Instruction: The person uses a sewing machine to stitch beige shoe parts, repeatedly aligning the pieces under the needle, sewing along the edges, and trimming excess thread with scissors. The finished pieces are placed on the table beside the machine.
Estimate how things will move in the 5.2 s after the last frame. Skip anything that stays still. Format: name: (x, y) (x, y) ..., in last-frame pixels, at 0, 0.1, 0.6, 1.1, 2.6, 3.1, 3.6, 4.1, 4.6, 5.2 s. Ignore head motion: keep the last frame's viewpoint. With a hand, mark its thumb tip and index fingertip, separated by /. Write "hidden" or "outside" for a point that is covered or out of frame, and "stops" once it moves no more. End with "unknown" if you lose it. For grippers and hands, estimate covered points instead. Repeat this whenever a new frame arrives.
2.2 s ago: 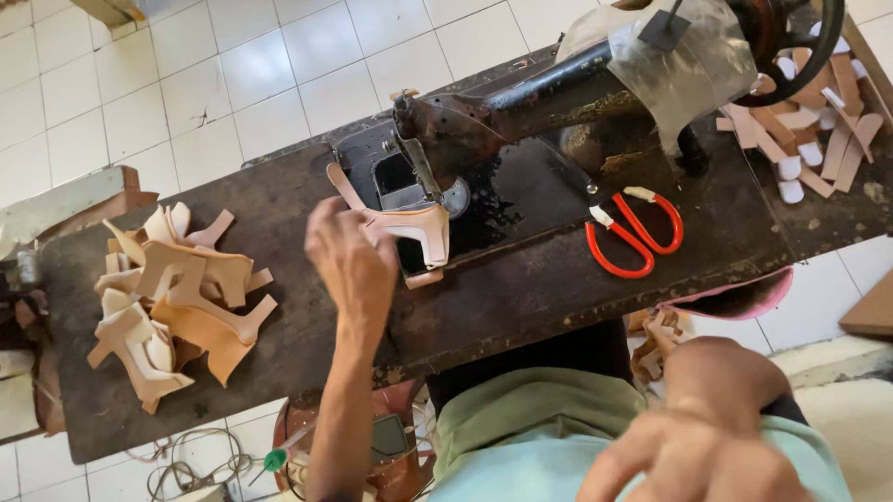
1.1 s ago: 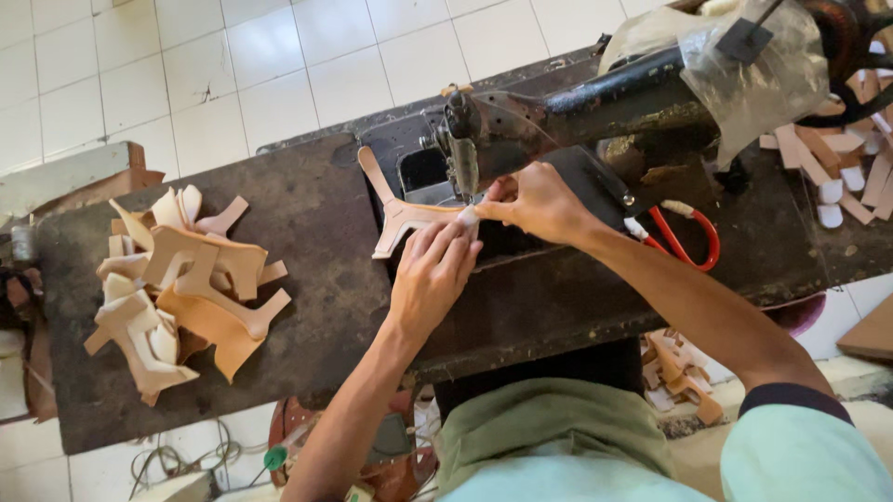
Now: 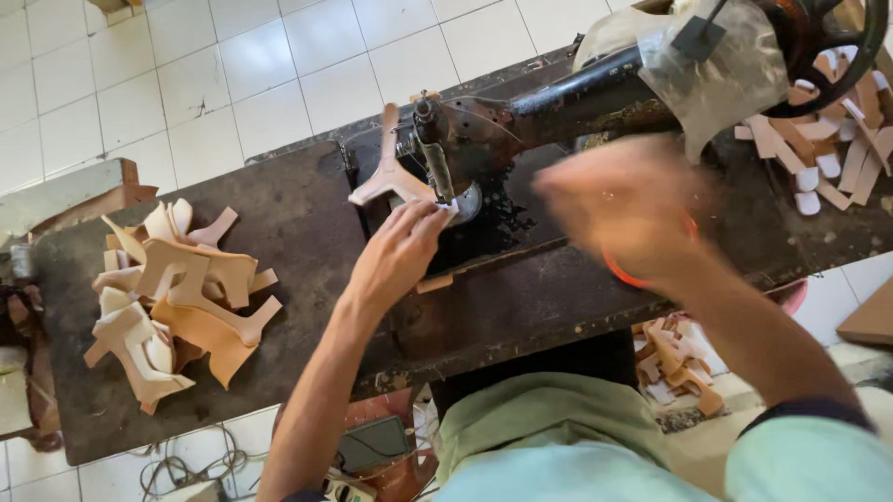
beige Y-shaped shoe piece with long strap: (396, 180) (384, 220) (367, 346) outside outside outside outside outside outside outside
small white fastener tab: (449, 209) (434, 237) hidden hidden hidden hidden hidden hidden hidden hidden
left hand: (435, 237)/(445, 208) (422, 257)/(433, 236) (408, 333)/(411, 320) (446, 501)/(417, 475) (393, 490)/(377, 471) (383, 465)/(380, 450) (405, 481)/(400, 471) (420, 482)/(405, 472) (420, 475)/(399, 464) (404, 486)/(393, 483)
right hand: (557, 188)/(567, 177) (481, 219)/(454, 204) (451, 271)/(462, 280) (422, 461)/(418, 451) (400, 473)/(396, 470) (399, 447)/(389, 438) (410, 455)/(400, 446) (404, 459)/(395, 451) (405, 476)/(401, 474) unknown

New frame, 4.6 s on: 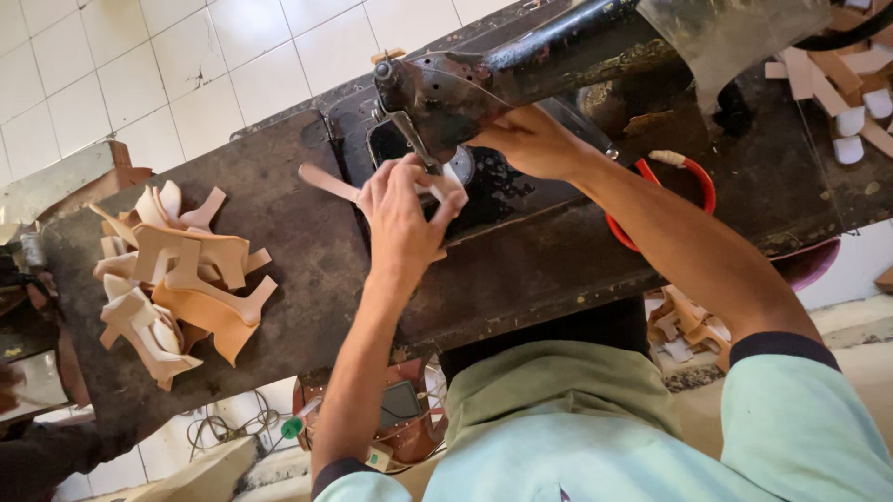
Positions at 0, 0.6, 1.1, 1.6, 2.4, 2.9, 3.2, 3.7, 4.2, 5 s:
beige Y-shaped shoe piece with long strap: (377, 199) (377, 214) (293, 293) outside stops
beige U-shaped shoe piece: (214, 315) (214, 315) (214, 315) (201, 304) (480, 308) (557, 330) (576, 347) (613, 355) (635, 355) (645, 350)
left hand: (456, 197)/(424, 169) (433, 214)/(417, 201) (385, 246)/(358, 214) (123, 302)/(66, 300) (394, 495)/outside (554, 487)/(541, 460) (567, 498)/(564, 469) (605, 490)/(604, 455) (640, 484)/(635, 449) (668, 457)/(655, 424)

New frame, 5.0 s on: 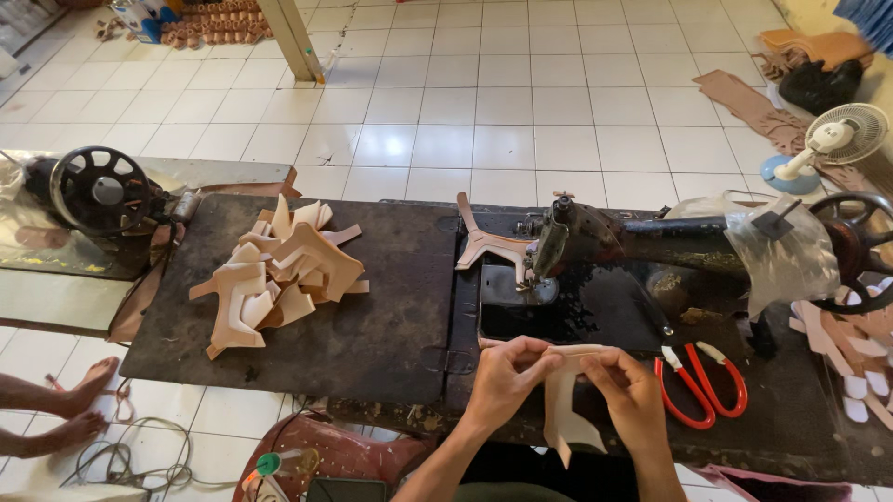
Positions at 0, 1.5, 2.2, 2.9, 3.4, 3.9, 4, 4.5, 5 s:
beige U-shaped shoe piece: (567, 383) (479, 278) (447, 210) (420, 195) (416, 177) (419, 173) (423, 171) (430, 161) (421, 143)
red-handled scissors: (679, 351) (679, 351) (679, 351) (679, 351) (679, 351) (679, 351) (679, 351) (679, 351) (495, 158)
left hand: (555, 356)/(554, 348) (463, 257)/(468, 256) (422, 215)/(425, 197) (392, 188)/(394, 175) (389, 166)/(390, 157) (393, 158)/(392, 150) (395, 157)/(395, 149) (398, 153)/(402, 137) (392, 126)/(387, 114)
right hand: (588, 362)/(582, 360) (486, 242)/(490, 244) (419, 175)/(425, 163) (410, 124)/(413, 122) (392, 89)/(405, 45) (409, 101)/(414, 95) (409, 91)/(414, 80) (425, 112)/(436, 130) (489, 167)/(504, 148)

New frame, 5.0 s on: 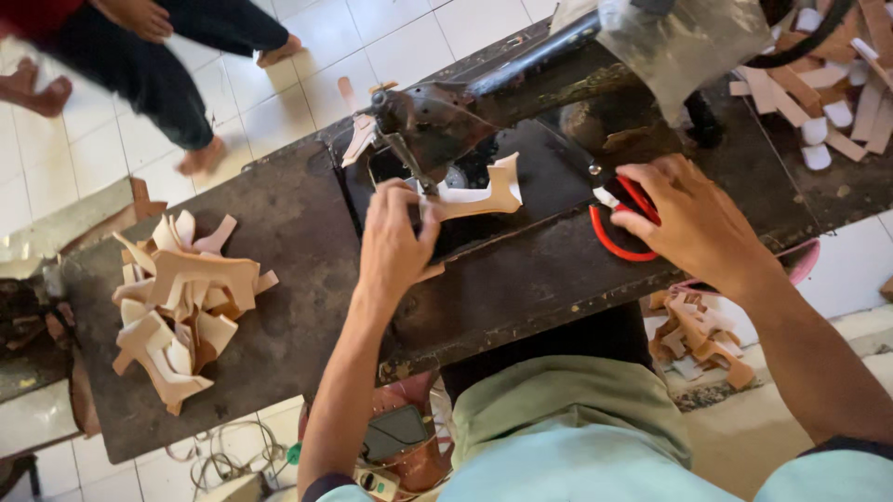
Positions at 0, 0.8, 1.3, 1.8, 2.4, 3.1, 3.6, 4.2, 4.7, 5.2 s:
beige Y-shaped shoe piece with long strap: (363, 132) outside outside (662, 32) (646, 72) (627, 104) (680, 100) (629, 32) (615, 72) (635, 132)
beige U-shaped shoe piece: (477, 202) (654, 20) stops
red-handled scissors: (614, 192) (543, 138) (661, 91) (710, 48) (710, 48) (710, 48) (710, 48) (726, 93) (706, 184) (732, 134)
left hand: (427, 204)/(412, 192) (455, 67)/(444, 23) (423, 39)/(423, 29) (557, 127)/(518, 104) (591, 161)/(574, 150) (579, 155)/(554, 139) (552, 132)/(527, 102) (591, 145)/(588, 141) (599, 169)/(595, 163) (542, 219)/(537, 190)
right hand: (615, 214)/(623, 170) (531, 165)/(546, 128) (653, 118)/(663, 71) (612, 118)/(592, 101) (598, 154)/(585, 128) (601, 159)/(588, 145) (646, 167)/(642, 131) (708, 135)/(727, 73) (665, 234)/(682, 175) (691, 167)/(727, 121)

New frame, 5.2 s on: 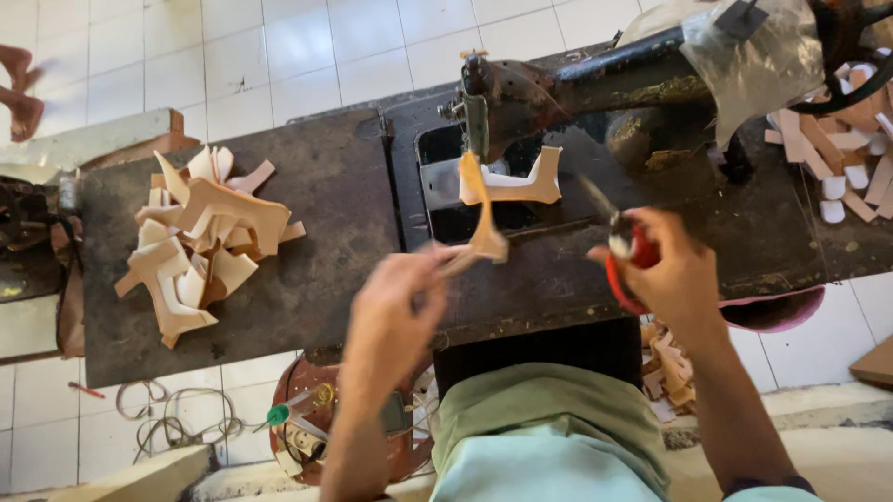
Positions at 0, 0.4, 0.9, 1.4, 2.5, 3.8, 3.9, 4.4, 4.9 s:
beige Y-shaped shoe piece with long strap: (484, 237) (366, 240) (457, 262) (471, 262) hidden hidden hidden hidden hidden
beige U-shaped shoe piece: (516, 187) (516, 187) (516, 187) (516, 187) (524, 217) (538, 228) (529, 234) (518, 246) (503, 255)
red-handled scissors: (621, 240) (627, 214) (634, 233) (642, 279) stops
left hand: (438, 283)/(435, 255) (299, 209)/(295, 188) (417, 223)/(399, 186) (440, 245)/(436, 220) (497, 234)/(499, 208) (532, 248)/(533, 224) (532, 254)/(533, 230) (524, 272)/(524, 244) (509, 280)/(508, 254)
right hand: (598, 257)/(636, 222) (618, 226)/(647, 195) (619, 247)/(636, 228) (505, 290)/(504, 258) (519, 252)/(512, 205) (538, 245)/(540, 232) (549, 249)/(549, 237) (549, 263)/(552, 243) (539, 272)/(541, 255)

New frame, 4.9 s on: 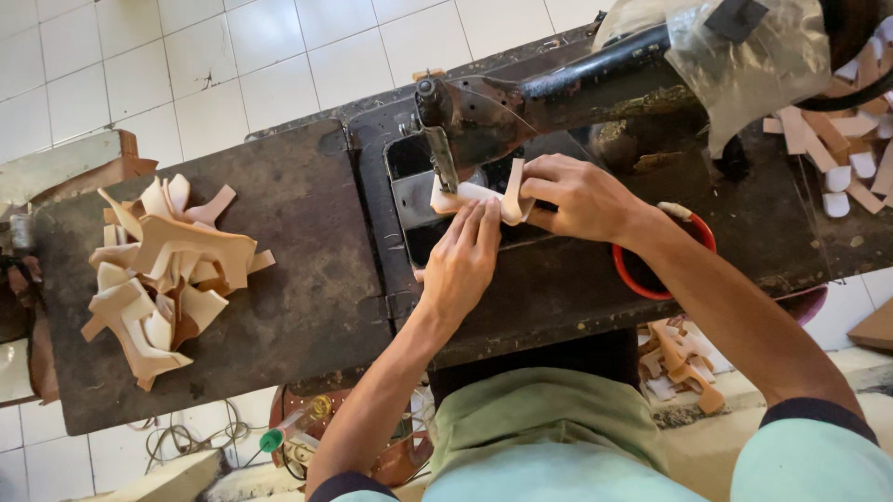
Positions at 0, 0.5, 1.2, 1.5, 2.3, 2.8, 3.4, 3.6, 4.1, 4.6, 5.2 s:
beige U-shaped shoe piece: (483, 199) (466, 215) (459, 211) (455, 210) (450, 190) (452, 166) (443, 160) (438, 158) (371, 148) (371, 175) (348, 111)
left hand: (493, 228)/(489, 199) (461, 240)/(462, 219) (455, 249)/(448, 220) (449, 248)/(451, 223) (432, 217)/(445, 194) (409, 196)/(423, 186) (424, 181)/(405, 151) (419, 172)/(407, 136) (414, 184)/(402, 168) (430, 169)/(397, 150) (408, 147)/(384, 129)
right hand: (523, 215)/(525, 196) (508, 235)/(504, 221) (494, 239)/(494, 228) (493, 239)/(492, 227) (483, 215)/(474, 202) (466, 229)/(444, 215) (442, 131)/(469, 161) (432, 102)/(436, 117) (422, 102)/(405, 93) (404, 85)/(387, 71) (459, 116)/(475, 98)

